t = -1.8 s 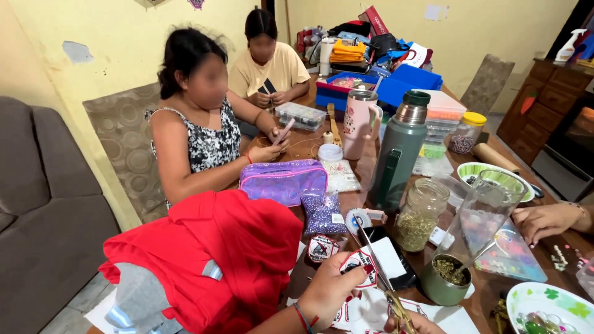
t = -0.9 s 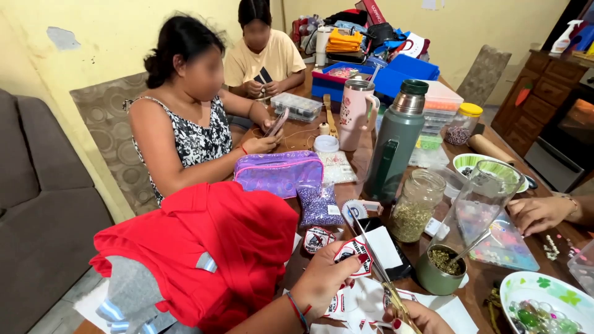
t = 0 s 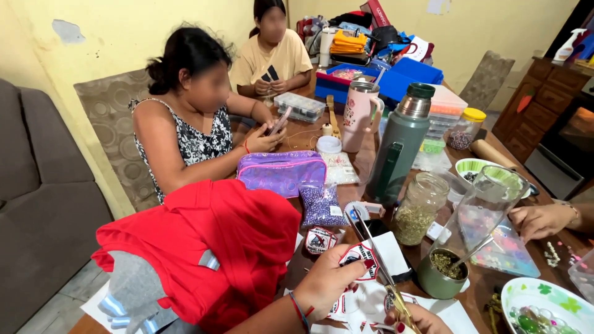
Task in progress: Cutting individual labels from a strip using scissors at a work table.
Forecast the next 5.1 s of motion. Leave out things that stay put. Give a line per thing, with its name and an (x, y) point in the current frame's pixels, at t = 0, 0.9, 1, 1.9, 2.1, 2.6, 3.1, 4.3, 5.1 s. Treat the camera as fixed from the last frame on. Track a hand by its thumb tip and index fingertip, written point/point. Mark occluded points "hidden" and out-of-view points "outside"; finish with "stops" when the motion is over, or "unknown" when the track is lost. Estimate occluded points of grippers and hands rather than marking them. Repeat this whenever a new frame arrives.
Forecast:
white label with red-bordered emblem: (360, 263) (364, 267) (363, 267) (364, 264) (358, 263) (355, 267) (360, 277) (362, 278) (366, 278)
left hand: (367, 264)/(372, 259) (370, 270)/(375, 266) (371, 269)/(375, 266) (369, 268)/(370, 267) (367, 259)/(371, 260) (362, 261)/(366, 267) (365, 272)/(372, 275) stops
right hand: (406, 325)/(388, 312) (408, 329)/(389, 312) (424, 323)/(389, 311) (402, 325)/(390, 312) (410, 325)/(390, 314) (427, 319)/(388, 322) outside/(389, 322) outside/(384, 320) outside/(383, 316)

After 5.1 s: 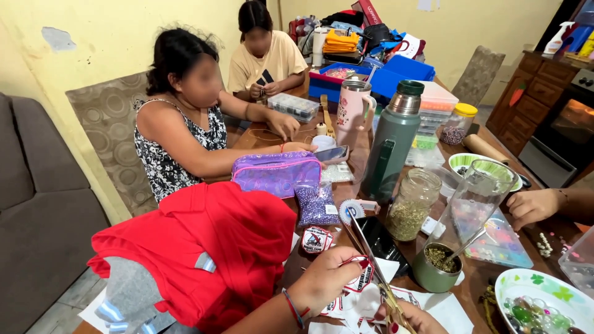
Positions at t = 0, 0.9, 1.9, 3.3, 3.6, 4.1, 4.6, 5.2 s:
gold-handled metal scissors: (383, 285) (384, 286) (431, 280) (385, 281) (384, 279) (387, 282) stops
white label with red-bordered emblem: (358, 274) (360, 274) (378, 310) (355, 263) (356, 265) (355, 264) (350, 260) (346, 262)
left hand: (365, 264)/(365, 275) (366, 263)/(367, 271) (381, 320)/(379, 298) (359, 251)/(360, 249) (359, 252)/(361, 250) (360, 253)/(361, 249) (356, 251)/(356, 249) (355, 250)/(347, 257)
right hand: (389, 330)/(378, 312) (385, 332)/(377, 312) (397, 312)/(405, 293) (386, 316)/(376, 300) (383, 318)/(376, 300) (392, 318)/(383, 301) (404, 318)/(388, 302) (412, 317)/(386, 307)

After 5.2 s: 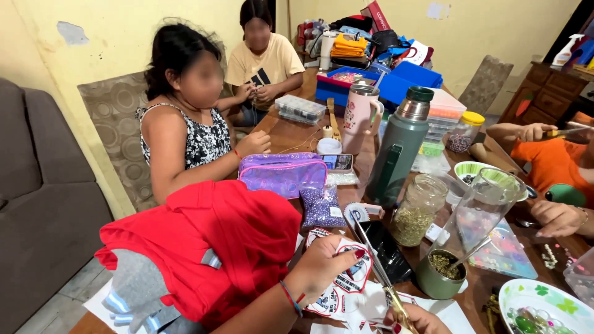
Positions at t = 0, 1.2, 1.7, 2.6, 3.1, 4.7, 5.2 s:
white label with red-bordered emblem: (352, 265) (348, 267) (351, 266) (361, 261) (351, 250) (342, 246) (357, 260)
left hand: (362, 254)/(353, 260) (356, 260)/(325, 255) (363, 267)/(348, 257) (360, 272)/(355, 250) (349, 249)/(359, 242) (340, 238)/(347, 233) (360, 255)/(363, 248)
right hand: (415, 324)/(389, 313) outside/(393, 319) outside/(392, 322) (404, 328)/(396, 318) outside/(395, 325) unknown

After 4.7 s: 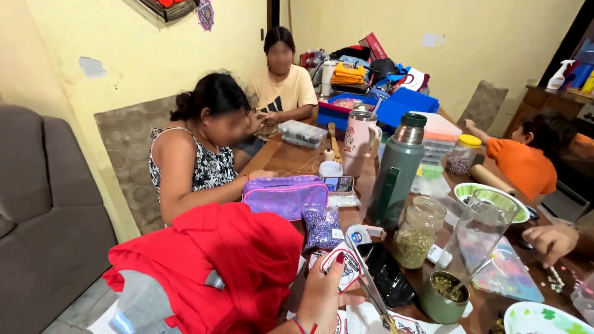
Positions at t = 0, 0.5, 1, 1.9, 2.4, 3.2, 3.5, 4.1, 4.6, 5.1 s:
white label with red-bordered emblem: (343, 267) (358, 282) (360, 285) (362, 284) (358, 280) (354, 277) (354, 282) (358, 288) stops
left hand: (341, 259)/(348, 255) (361, 277)/(364, 270) (365, 284)/(364, 277) (366, 284)/(366, 278) (367, 278)/(365, 275) (365, 276)/(363, 271) (364, 281)/(364, 277) (368, 288)/(370, 285) stops

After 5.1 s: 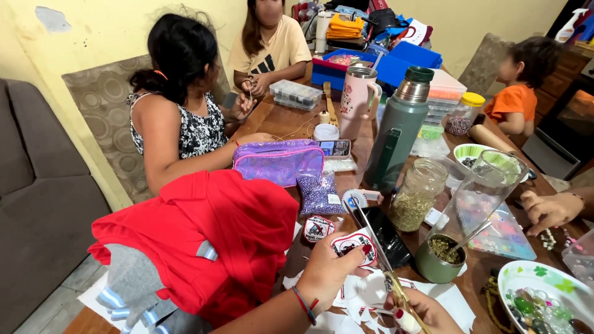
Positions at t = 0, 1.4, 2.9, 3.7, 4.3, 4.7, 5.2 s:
white label with red-bordered emblem: (355, 249) (355, 252) (352, 255) (348, 255) (348, 251) (351, 256) (346, 257)
left hand: (363, 251)/(367, 246) (366, 254)/(373, 250) (361, 252)/(358, 252) (356, 253)/(360, 252) (357, 246)/(350, 234) (360, 254)/(350, 238) (356, 256)/(340, 245)

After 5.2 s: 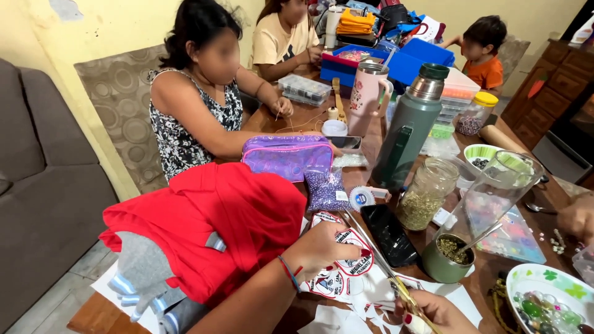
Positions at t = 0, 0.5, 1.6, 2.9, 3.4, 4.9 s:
white label with red-bordered emblem: (353, 252) (348, 249) (361, 262) (361, 255) (369, 268) (365, 263)
left hand: (364, 251)/(348, 241) (359, 252)/(338, 244) (368, 259)/(367, 257) (362, 239)/(364, 243) (367, 249)/(364, 260) (364, 247)/(365, 257)

